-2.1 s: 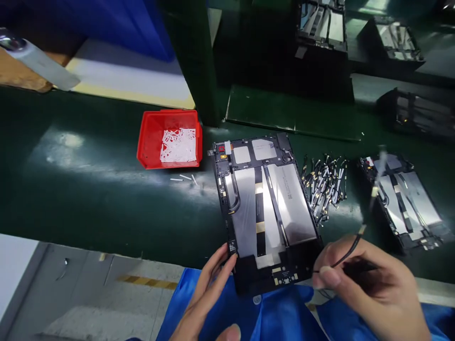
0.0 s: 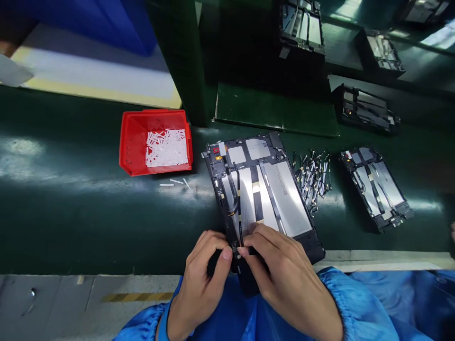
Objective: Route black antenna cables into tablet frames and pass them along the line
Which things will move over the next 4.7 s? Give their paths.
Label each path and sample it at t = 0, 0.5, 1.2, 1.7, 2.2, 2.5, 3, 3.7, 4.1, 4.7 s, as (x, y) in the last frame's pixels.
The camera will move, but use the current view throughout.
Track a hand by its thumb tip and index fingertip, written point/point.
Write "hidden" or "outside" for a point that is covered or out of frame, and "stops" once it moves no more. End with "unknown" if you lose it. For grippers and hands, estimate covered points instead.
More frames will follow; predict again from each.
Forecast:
thin black antenna cable: (240, 214) (223, 303) (236, 287) (202, 300) (216, 232) (221, 230) (240, 233) (244, 211) stops
left hand: (228, 249)/(232, 261) (227, 252)/(229, 262) (236, 274)/(244, 267) (236, 267)/(229, 260) (235, 228)/(235, 228) (238, 226)/(237, 226) (236, 219)/(242, 218) (250, 198)/(251, 198) (248, 198)/(251, 198) (249, 197)/(247, 188)
right hand: (247, 249)/(241, 255) (241, 267)/(232, 272) (246, 282)/(236, 280) (176, 144)/(165, 144) (259, 251)/(249, 243) (260, 246)/(250, 249) (255, 251)/(246, 252) (255, 248)/(247, 251) (255, 245)/(246, 250) (253, 239)/(246, 251)

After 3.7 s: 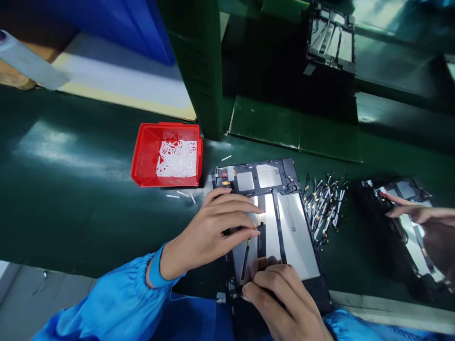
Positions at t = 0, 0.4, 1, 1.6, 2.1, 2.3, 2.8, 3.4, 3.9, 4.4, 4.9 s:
black tablet frame with silver panels: (270, 242) (270, 242) (270, 242) (270, 242) (270, 242) (270, 242) (263, 250) (394, 117) (349, 12) (343, 33) (343, 33)
thin black antenna cable: (248, 244) (248, 243) (249, 241) (249, 241) (249, 244) (251, 246) (242, 243) (362, 108) hidden hidden hidden
slim black pry tool: hidden hidden hidden hidden hidden hidden (335, 308) (417, 230) (386, 144) (369, 97) hidden
left hand: (257, 231)/(257, 232) (254, 231)/(257, 231) (255, 230)/(254, 222) (238, 286)/(253, 213) (238, 247)/(256, 211) (243, 245)/(248, 206) (225, 254)/(209, 215) (201, 228)/(197, 170) (222, 204)/(225, 177) (225, 204)/(233, 186) (230, 216)/(237, 207)
right hand: (256, 292)/(246, 292) (256, 289)/(245, 290) (255, 278)/(246, 289) (277, 297)/(267, 273) outside/(236, 305) outside/(251, 304) (309, 298)/(313, 257) outside (395, 16)/(388, 23) (363, 88)/(367, 86) (320, 213)/(323, 211)

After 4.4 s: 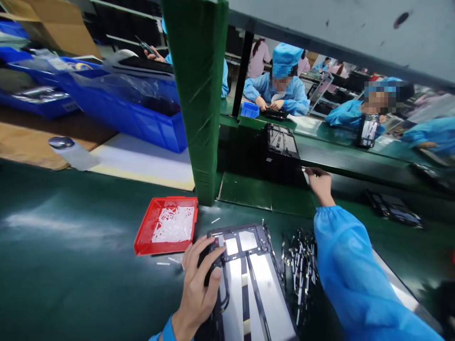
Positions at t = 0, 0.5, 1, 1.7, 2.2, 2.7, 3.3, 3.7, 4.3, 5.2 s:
thin black antenna cable: hidden hidden hidden hidden outside (265, 335) (248, 316) (235, 312) (234, 306) outside
left hand: (216, 267)/(223, 249) (220, 280)/(226, 270) outside/(263, 338) outside outside outside outside outside outside outside
right hand: (301, 172)/(304, 170) (302, 271)/(305, 269) (335, 278)/(328, 279) (321, 305)/(321, 308) outside outside outside outside outside outside

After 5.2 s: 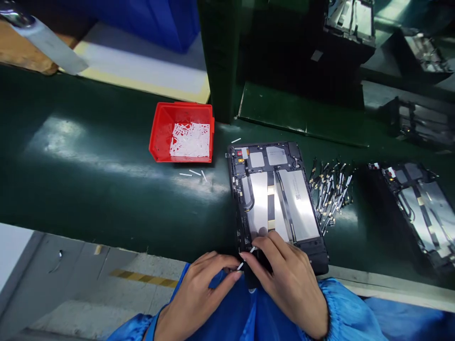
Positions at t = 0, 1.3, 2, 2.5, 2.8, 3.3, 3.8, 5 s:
thin black antenna cable: (242, 264) (222, 266) (240, 222) (240, 224) (258, 228) (258, 208) stops
left hand: (236, 274)/(241, 269) (244, 252)/(250, 253) (253, 221)/(260, 219) (252, 221)/(259, 219) (259, 215)/(269, 210) (264, 196)/(267, 198) (262, 196)/(266, 197) (258, 242)/(262, 195)
right hand: (247, 254)/(250, 248) (243, 163)/(233, 146) (271, 247)/(263, 243) (267, 246)/(256, 241) (269, 246)/(257, 244) (265, 243)/(257, 245) (264, 241)/(255, 243) (277, 252)/(263, 230)

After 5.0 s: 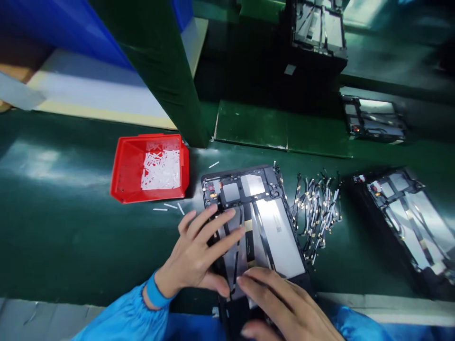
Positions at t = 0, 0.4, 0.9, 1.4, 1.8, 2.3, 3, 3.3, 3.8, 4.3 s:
black tablet frame with silver panels: (256, 246) (256, 246) (260, 255) (261, 250) (368, 45) outside (323, 14) stops
thin black antenna cable: (237, 256) (237, 250) (238, 255) (233, 238) (351, 21) hidden hidden hidden hidden hidden
thin black antenna cable: hidden hidden hidden hidden hidden hidden hidden hidden (317, 248) (245, 312)
slim black pry tool: hidden hidden (347, 313) (375, 310) outside hidden hidden hidden hidden hidden
left hand: (234, 302)/(241, 233) (231, 242)/(244, 222) (213, 250)/(202, 205) outside/(119, 251) unknown
right hand: (253, 321)/(242, 281) outside/(223, 305) (307, 292)/(312, 258) (339, 287)/(322, 241) (438, 92)/(401, 93) outside/(363, 6) (308, 224)/(317, 229) (309, 224)/(313, 222) (328, 293)/(322, 294) outside

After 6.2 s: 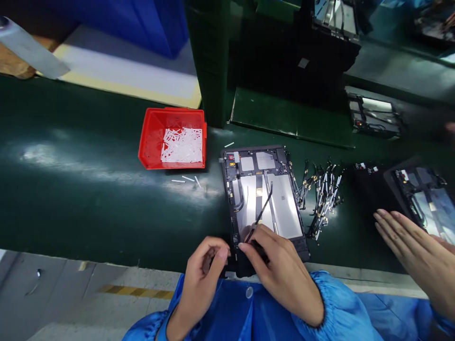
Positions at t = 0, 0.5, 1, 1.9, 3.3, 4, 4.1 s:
thin black antenna cable: (259, 215) (256, 212) (253, 214) (238, 214) (241, 273) (243, 225) (243, 224)
left hand: (226, 247)/(229, 257) (234, 241)/(230, 238) (229, 240)/(229, 237) (233, 240)/(229, 241) (241, 255)/(251, 253) (241, 222)/(245, 220) (241, 220)/(245, 219)
right hand: (246, 244)/(246, 250) (247, 241)/(244, 241) (249, 246)/(243, 246) (247, 243)/(240, 247) (223, 184)/(217, 184) (267, 245)/(252, 235) (259, 247)/(250, 241)

